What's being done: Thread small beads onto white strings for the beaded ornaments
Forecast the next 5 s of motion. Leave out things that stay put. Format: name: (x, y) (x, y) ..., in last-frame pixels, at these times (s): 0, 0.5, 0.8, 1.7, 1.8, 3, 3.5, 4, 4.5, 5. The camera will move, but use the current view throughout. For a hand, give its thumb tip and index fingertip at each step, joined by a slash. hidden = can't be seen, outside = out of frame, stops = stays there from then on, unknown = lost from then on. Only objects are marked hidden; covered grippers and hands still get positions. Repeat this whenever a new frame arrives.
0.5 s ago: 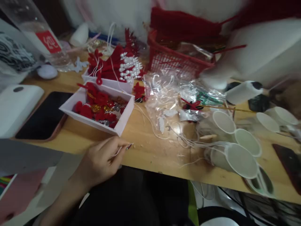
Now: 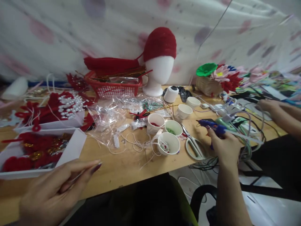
white string: (97, 162) (117, 150) (113, 165) (116, 162) (117, 162) (115, 160) (117, 167) (107, 156) (101, 162) (111, 152)
right hand: (208, 127)/(211, 134) (173, 172)/(165, 167) (121, 159)/(114, 152) (126, 155)/(118, 168) (126, 155)/(119, 167) (124, 156)/(121, 169) (135, 160)/(132, 178) (136, 155)/(129, 166) (107, 157)/(104, 166) (125, 141)/(125, 167)

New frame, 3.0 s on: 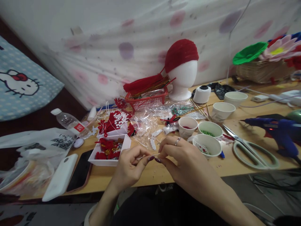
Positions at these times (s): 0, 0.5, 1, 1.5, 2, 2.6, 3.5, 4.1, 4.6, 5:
white string: (156, 156) (158, 161) (151, 151) (148, 154) (153, 148) (151, 148) (153, 151) (155, 152) (157, 159) (155, 161)
left hand: (152, 155)/(151, 161) (150, 155)/(148, 162) (137, 150)/(135, 154) (143, 154)/(144, 158) (145, 151)/(146, 158) (148, 147)/(149, 153) (154, 145)/(152, 152) (155, 141)/(155, 147) (179, 123)/(172, 133) (186, 129)/(187, 134)
right hand: (163, 154)/(161, 163) (172, 157)/(172, 170) (173, 151)/(168, 159) (152, 150)/(150, 157) (162, 139)/(165, 161) (153, 144)/(153, 148) (147, 149)/(155, 156) (158, 149)/(157, 151) (160, 161)/(155, 165) (158, 170)/(153, 171)

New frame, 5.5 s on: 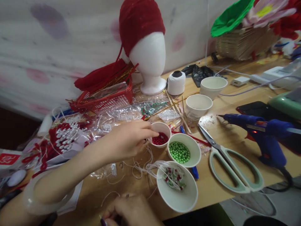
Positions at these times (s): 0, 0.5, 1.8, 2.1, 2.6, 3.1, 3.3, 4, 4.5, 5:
white string: (106, 200) (106, 197) (102, 215) (104, 206) (106, 202) (107, 211) (107, 211) (104, 213) stops
small green bead: hidden hidden (92, 185) (103, 187) (107, 186) (105, 190) (106, 189) (106, 190) (106, 193) (106, 197)
left hand: (146, 136)/(158, 139) (182, 147)/(184, 157) (91, 188)/(104, 183) (103, 184)/(113, 184) (107, 185)/(114, 186) (105, 186)/(112, 185) (105, 186)/(113, 184) (104, 188)/(109, 183) (108, 190)/(112, 188) (105, 194)/(105, 192)
right hand: outside/(97, 223) (105, 225)/(96, 216) (105, 206)/(102, 207) (106, 200)/(100, 206) (107, 196)/(108, 206) (109, 193)/(109, 203) (109, 192)/(109, 199) (108, 195)/(105, 195) (109, 196)/(104, 197) (109, 200)/(102, 199)

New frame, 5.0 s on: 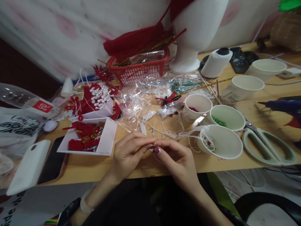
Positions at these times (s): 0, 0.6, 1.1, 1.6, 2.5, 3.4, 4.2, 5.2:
white string: (155, 155) (152, 154) (142, 146) (135, 140) (164, 141) (148, 143) (150, 146) (153, 146)
left hand: (151, 144)/(156, 141) (152, 146)/(154, 147) (133, 131)/(136, 136) (105, 132)/(111, 132) (169, 141)/(161, 146) (196, 94)/(194, 92) (200, 70)/(193, 74) (154, 139)/(155, 141)
right hand: (156, 148)/(152, 146) (153, 150)/(148, 148) (148, 152)/(148, 155) (151, 153)/(150, 143) (164, 153)/(161, 157) (149, 156)/(144, 155) (152, 152)/(149, 155) (155, 149)/(152, 152)

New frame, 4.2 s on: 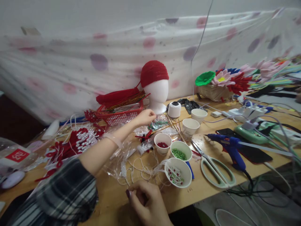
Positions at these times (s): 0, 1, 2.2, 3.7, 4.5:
small metallic bead: hidden (129, 176) (127, 185) (128, 185) hidden
left hand: (161, 117)/(158, 119) (129, 177)/(131, 179) (128, 180)/(131, 186) (127, 182)/(128, 184) (126, 185)/(127, 188)
right hand: (129, 192)/(126, 198) (129, 188)/(127, 192) (127, 189)/(130, 193) (129, 188)/(126, 190) (126, 191)/(123, 192)

